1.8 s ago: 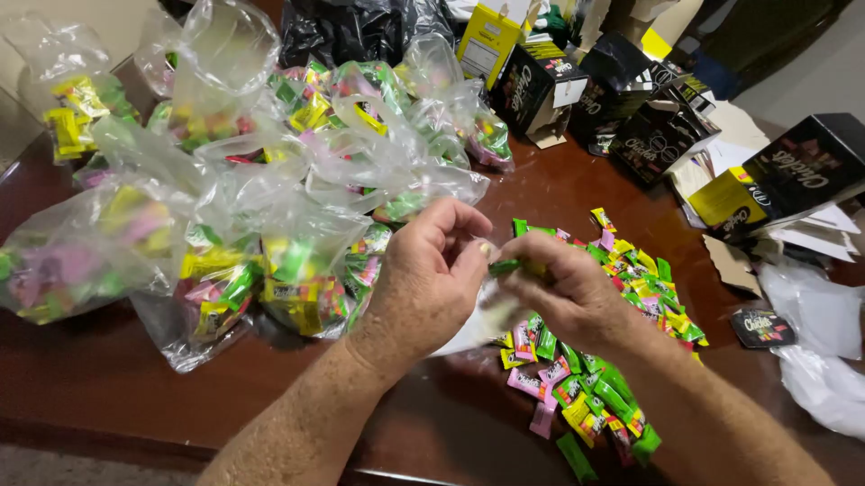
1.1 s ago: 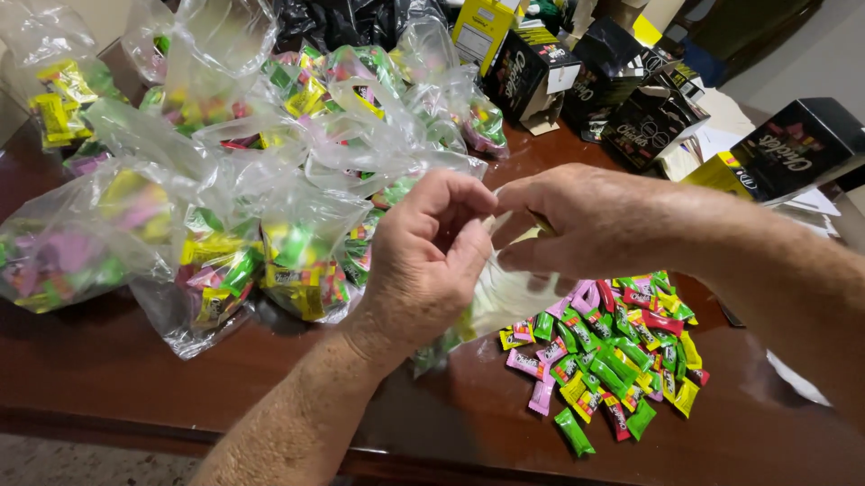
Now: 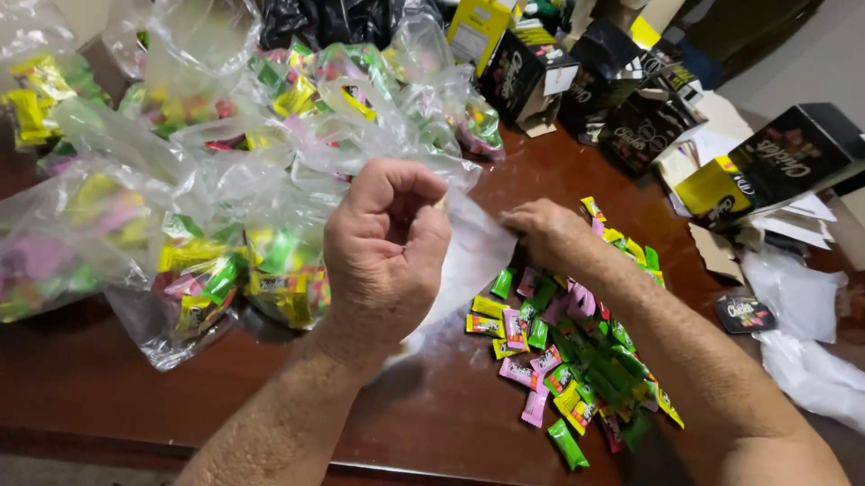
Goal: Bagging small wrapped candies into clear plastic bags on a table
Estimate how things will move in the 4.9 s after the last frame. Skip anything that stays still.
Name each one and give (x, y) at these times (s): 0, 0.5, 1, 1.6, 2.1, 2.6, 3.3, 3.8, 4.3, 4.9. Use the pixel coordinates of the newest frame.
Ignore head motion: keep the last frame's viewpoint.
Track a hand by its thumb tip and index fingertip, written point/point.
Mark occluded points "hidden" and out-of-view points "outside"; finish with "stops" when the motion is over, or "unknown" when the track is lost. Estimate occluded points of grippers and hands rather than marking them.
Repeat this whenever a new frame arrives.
clear plastic bag: (457, 270) (446, 247) (442, 260) (441, 259) (449, 281) (479, 267) (473, 263) (481, 264) (482, 268) (482, 283)
handful of green wrapped candies: hidden (416, 335) (408, 344) (405, 348) (413, 352) (409, 357) (403, 365) stops
handful of yellow and red wrapped candies: (511, 242) (496, 231) (491, 246) (492, 224) (493, 191) hidden hidden hidden hidden hidden
handful of yellow wrapped candies: hidden hidden hidden hidden (483, 318) (483, 318) (532, 275) (556, 255) (549, 251) (536, 241)
left hand: (432, 202)/(440, 197) (436, 203)/(444, 191) (443, 213)/(454, 197) (442, 214)/(455, 203) (452, 208)/(458, 195) (463, 226)/(477, 214) (440, 221)/(461, 207) (442, 224)/(461, 213) (453, 228)/(471, 218) (465, 226)/(476, 212)
right hand: (522, 238)/(497, 223) (503, 231)/(501, 231) (505, 253)/(474, 239) (468, 251)/(468, 250) (492, 198)/(479, 200) (482, 268)/(492, 265) (494, 290)/(486, 283) (568, 252)/(549, 227) (520, 341)/(513, 336) (501, 240)/(486, 241)

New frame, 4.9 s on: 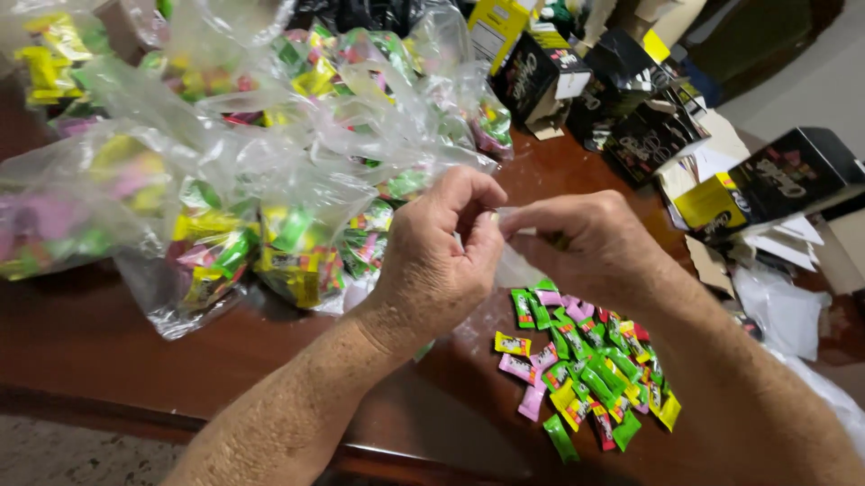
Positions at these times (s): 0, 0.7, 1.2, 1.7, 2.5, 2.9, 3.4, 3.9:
clear plastic bag: (497, 277) (497, 259) (507, 247) (518, 244) (574, 232) (547, 14) hidden hidden
handful of yellow wrapped candies: (554, 239) (507, 211) hidden hidden hidden hidden hidden hidden
left hand: (488, 218)/(500, 205) (477, 213)/(493, 200) (493, 230)/(510, 222) (510, 240)/(517, 237) (553, 317)/(549, 270) (542, 331)/(515, 317) (535, 393)/(528, 384) outside/(552, 442)
right hand: (517, 237)/(502, 236) (490, 248)/(502, 249) (501, 225)/(504, 236) (526, 200)/(488, 184) (587, 163)/(635, 201) outside (497, 173)/(480, 138) (574, 440)/(619, 388)

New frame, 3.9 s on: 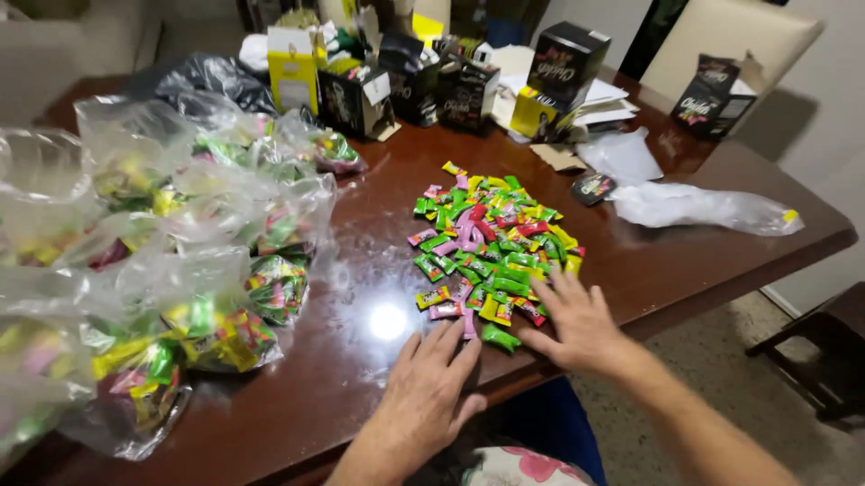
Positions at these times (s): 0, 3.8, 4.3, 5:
clear plastic bag: hidden hidden (614, 156) (488, 231)
right hand: (522, 335)/(532, 279) (669, 84)/(669, 88) (629, 113)/(628, 121) (482, 288)/(463, 289)

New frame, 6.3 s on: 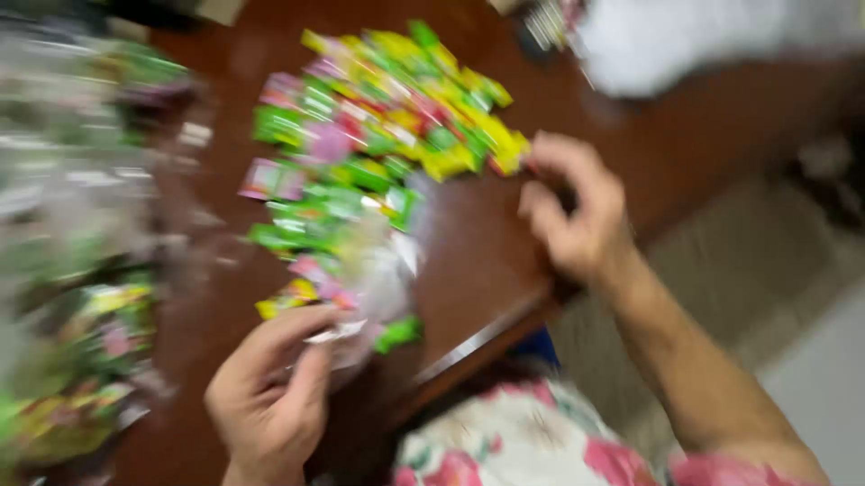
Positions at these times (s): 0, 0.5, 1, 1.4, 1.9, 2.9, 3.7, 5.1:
clear plastic bag: (365, 290) (184, 265) (152, 303) (224, 288) (238, 266) (147, 251) (340, 253) (65, 265)
left hand: (319, 340)/(328, 316) (40, 261)/(61, 263) (94, 264)/(98, 248) (78, 247)/(96, 238) (148, 241)/(159, 237) (66, 263)/(70, 238) outside/(258, 440) (113, 264)/(90, 288)
right hand: (521, 203)/(519, 158) (283, 211)/(276, 193) (276, 264)/(241, 184) (286, 214)/(289, 217) (277, 142)/(281, 149) (280, 131)/(284, 192) (266, 177)/(267, 177) (310, 205)/(295, 131)

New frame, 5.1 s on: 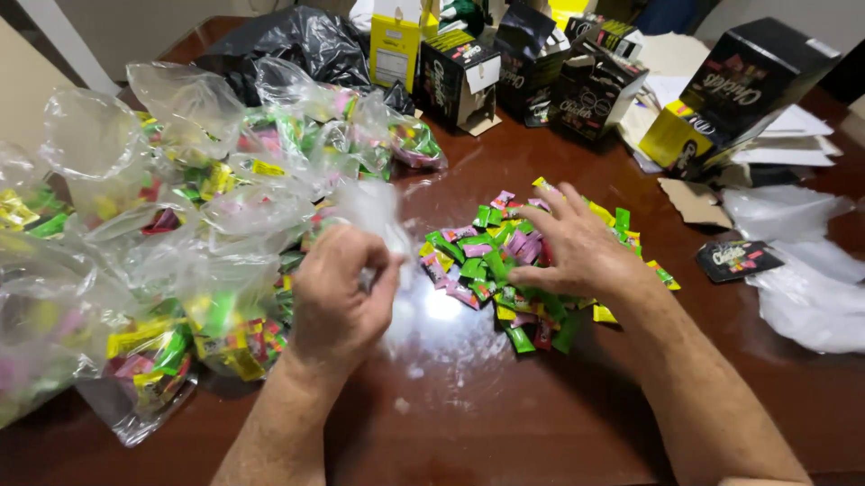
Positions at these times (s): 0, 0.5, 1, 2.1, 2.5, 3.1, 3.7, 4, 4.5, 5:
clear plastic bag: (381, 243) (378, 244) (396, 254) (404, 266) (417, 287) (435, 337) (376, 275) (392, 285) (404, 296) (417, 306)
handful of pink and red wrapped candies: (527, 247) (549, 224) (576, 180) (548, 213) (529, 207) hidden hidden hidden (409, 314) (421, 317)
handful of green wrapped candies: hidden hidden hidden hidden hidden hidden (476, 268) (530, 223) (550, 211) (537, 217)
left hand: (404, 257)/(386, 266) (417, 279)/(412, 274) (420, 274)/(423, 275) (413, 268)/(419, 272) (401, 240)/(409, 252) (395, 239)/(406, 250) (346, 216)/(360, 227) (365, 225)/(376, 230) (378, 239)/(383, 249) (397, 248)/(399, 255)
right hand: (506, 278)/(518, 220) (537, 240)/(534, 222) (565, 194)/(563, 175) (536, 228)/(533, 203) (520, 224)/(514, 201) (421, 296)/(406, 283) (459, 298)/(464, 255) (506, 243)/(504, 224) (541, 229)/(532, 201) (541, 232)/(533, 203)

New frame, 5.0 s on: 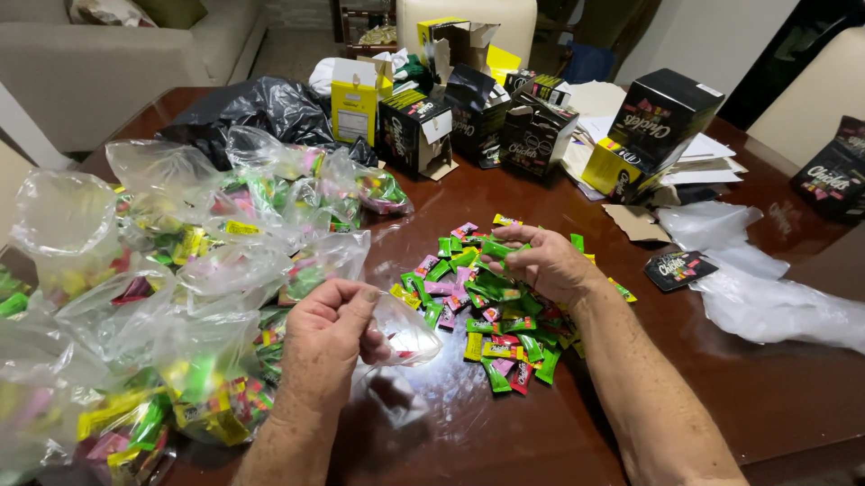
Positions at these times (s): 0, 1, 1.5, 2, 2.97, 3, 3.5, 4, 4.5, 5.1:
clear plastic bag: (399, 344) (395, 348) (405, 358) (408, 359) (402, 333) (401, 335) (352, 324) (357, 319) (366, 318) (365, 322)
handful of pink and red wrapped candies: (404, 354) (399, 360) hidden hidden hidden hidden hidden (337, 395) (340, 381) hidden
handful of green wrapped candies: (500, 250) (503, 274) (462, 301) (413, 335) (414, 325) (413, 324) (340, 371) hidden hidden hidden
yellow wrapped candies: hidden hidden hidden hidden hidden hidden hidden (427, 289) (461, 262) hidden
left hand: (375, 291)/(377, 298) (378, 285)/(384, 290) (393, 288)/(402, 299) (393, 290)/(406, 297) (380, 285)/(385, 285) (380, 285)/(383, 282) (307, 280)/(317, 272) (320, 279)/(326, 274) (327, 280)/(335, 277) (339, 279)/(346, 279)
right hand: (505, 263)/(495, 238) (495, 288)/(492, 280) (411, 335)/(397, 329) (412, 328)/(403, 324) (409, 306)/(416, 316) (409, 301)/(414, 312) (397, 252)/(404, 270) (427, 307)/(418, 293) (445, 246)/(441, 250) (407, 286)/(400, 273)

